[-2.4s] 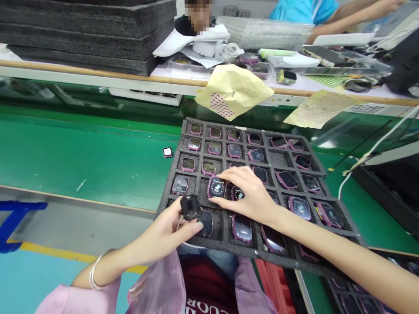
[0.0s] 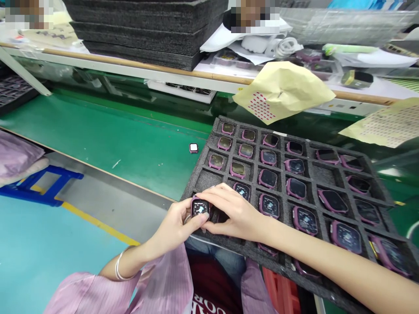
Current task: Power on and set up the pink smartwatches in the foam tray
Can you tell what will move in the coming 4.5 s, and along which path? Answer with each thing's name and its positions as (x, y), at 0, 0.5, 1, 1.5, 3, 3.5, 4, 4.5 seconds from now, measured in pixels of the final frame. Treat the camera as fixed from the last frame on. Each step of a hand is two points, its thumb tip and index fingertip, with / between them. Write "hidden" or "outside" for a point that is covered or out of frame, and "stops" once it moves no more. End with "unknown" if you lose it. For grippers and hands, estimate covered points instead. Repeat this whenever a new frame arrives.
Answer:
pink smartwatch: (201, 209) (202, 211) (202, 213) (202, 212) (211, 183) stops
pink smartwatch: hidden hidden hidden hidden (206, 220) (199, 228) stops
left hand: (209, 212)/(208, 211) (209, 214)/(207, 213) (210, 216)/(208, 213) (209, 216)/(207, 213) (197, 267)/(198, 236) (208, 237)/(210, 227) (206, 230)/(210, 224) (207, 230)/(208, 230)
right hand: (202, 218)/(196, 200) (205, 217)/(197, 201) (204, 220)/(199, 201) (204, 219)/(198, 199) (202, 233)/(198, 212) (204, 235)/(193, 219) (199, 240)/(192, 213) (198, 246)/(192, 212)

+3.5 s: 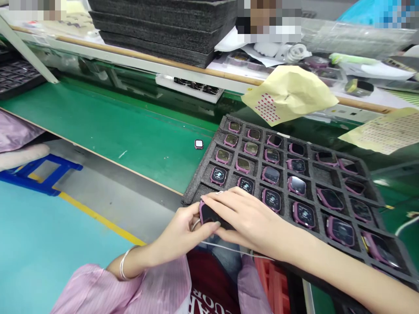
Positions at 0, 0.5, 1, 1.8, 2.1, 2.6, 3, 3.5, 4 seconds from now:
black charging dock with white cable: hidden hidden hidden hidden hidden hidden hidden (209, 251) (212, 204)
pink smartwatch: (209, 215) (208, 213) (207, 213) (208, 215) (209, 215) (208, 216) (209, 216) (208, 202) (208, 202)
left hand: (218, 222)/(219, 214) (215, 217)/(217, 213) (216, 217)/(216, 217) (216, 220)/(214, 220) (216, 219)/(214, 219) (216, 219)/(215, 218) (216, 219)/(215, 215) (215, 275)/(214, 262) (225, 227)/(222, 213)
right hand: (215, 220)/(204, 205) (210, 225)/(204, 200) (208, 230)/(204, 199) (209, 232)/(205, 202) (209, 231)/(206, 202) (208, 230)/(205, 203) (209, 229)/(207, 203) (213, 216)/(214, 197) (237, 220)/(241, 210)

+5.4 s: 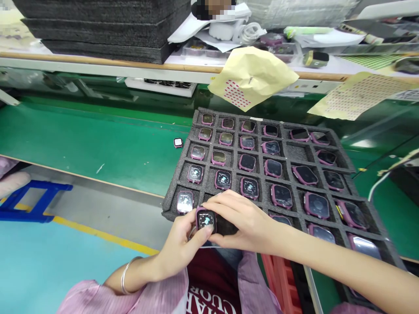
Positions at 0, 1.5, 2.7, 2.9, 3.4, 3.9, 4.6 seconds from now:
black charging dock with white cable: hidden hidden (211, 220) (220, 215) hidden hidden hidden
pink smartwatch: (206, 222) (206, 221) (216, 211) stops
pink smartwatch: hidden hidden (250, 218) (251, 219) (230, 225) (232, 229) (232, 235)
left hand: (211, 225)/(213, 219) (212, 225)/(214, 218) (222, 245)/(224, 232) (234, 239)/(234, 222) (243, 246)/(239, 229) (243, 240)/(244, 231) (238, 244)/(239, 232)
right hand: (209, 230)/(202, 211) (207, 233)/(203, 210) (249, 224)/(248, 209) (249, 228)/(249, 209) (238, 236)/(230, 215) (238, 241)/(227, 224) (232, 251)/(228, 218)

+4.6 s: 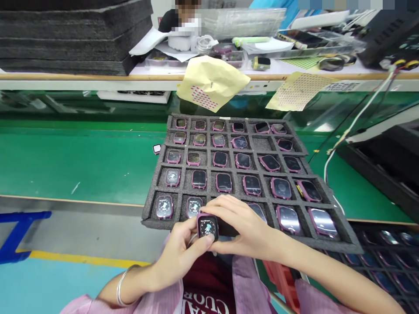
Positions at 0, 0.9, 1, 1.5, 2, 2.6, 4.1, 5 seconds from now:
black charging dock with white cable: hidden hidden hidden hidden (209, 247) (241, 213) hidden (238, 221)
pink smartwatch: (207, 228) (208, 230) (208, 230) (208, 231) (224, 212) hidden (226, 210) (226, 210)
pink smartwatch: (257, 211) (257, 211) (257, 211) (257, 211) (262, 213) (271, 215) (239, 224) (259, 216)
left hand: (211, 235)/(214, 224) (214, 236)/(217, 231) (214, 235)/(218, 232) (216, 237)/(218, 232) (215, 270)/(221, 244) (258, 245)/(254, 223) (248, 231)/(245, 232) (256, 243)/(249, 229)
right hand: (207, 243)/(201, 212) (207, 246)/(205, 216) (207, 246)/(204, 215) (207, 248)/(205, 216) (231, 226)/(227, 197) (270, 228)/(265, 202) (239, 244)/(237, 211) (263, 230)/(259, 206)

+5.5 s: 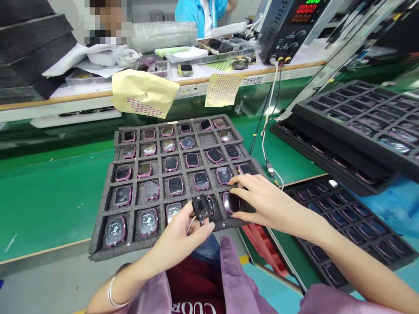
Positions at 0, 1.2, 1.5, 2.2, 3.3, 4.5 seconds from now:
black charging dock with white cable: (202, 207) hidden hidden hidden (211, 211) hidden
pink smartwatch: (230, 202) (209, 204) (203, 204) (203, 216) (240, 202) (240, 202)
pink smartwatch: hidden hidden hidden hidden (264, 200) (210, 215)

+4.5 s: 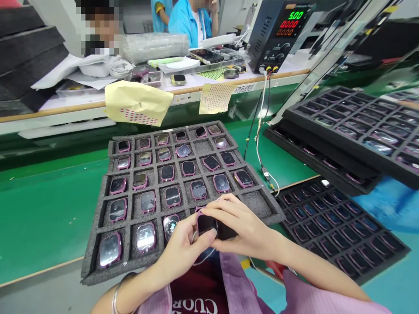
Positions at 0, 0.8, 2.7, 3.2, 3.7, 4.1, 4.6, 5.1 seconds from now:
gray foam tray of watches: (183, 188) (183, 188) (183, 193) (194, 194) (168, 169) stops
pink smartwatch: (207, 225) (207, 226) (257, 203) (257, 203) hidden hidden hidden hidden
pink smartwatch: (140, 180) (140, 180) (140, 180) (140, 180) (140, 180) (148, 160) (148, 169) (153, 178)
pink smartwatch: (188, 168) (188, 168) (188, 168) (188, 168) (181, 153) hidden hidden hidden
right hand: (208, 235)/(200, 214) (210, 245)/(201, 213) (240, 158)/(235, 152) (235, 147)/(234, 146) (168, 152)/(160, 134) (152, 166)/(152, 156) (154, 174)/(170, 176) (154, 175)/(170, 178)

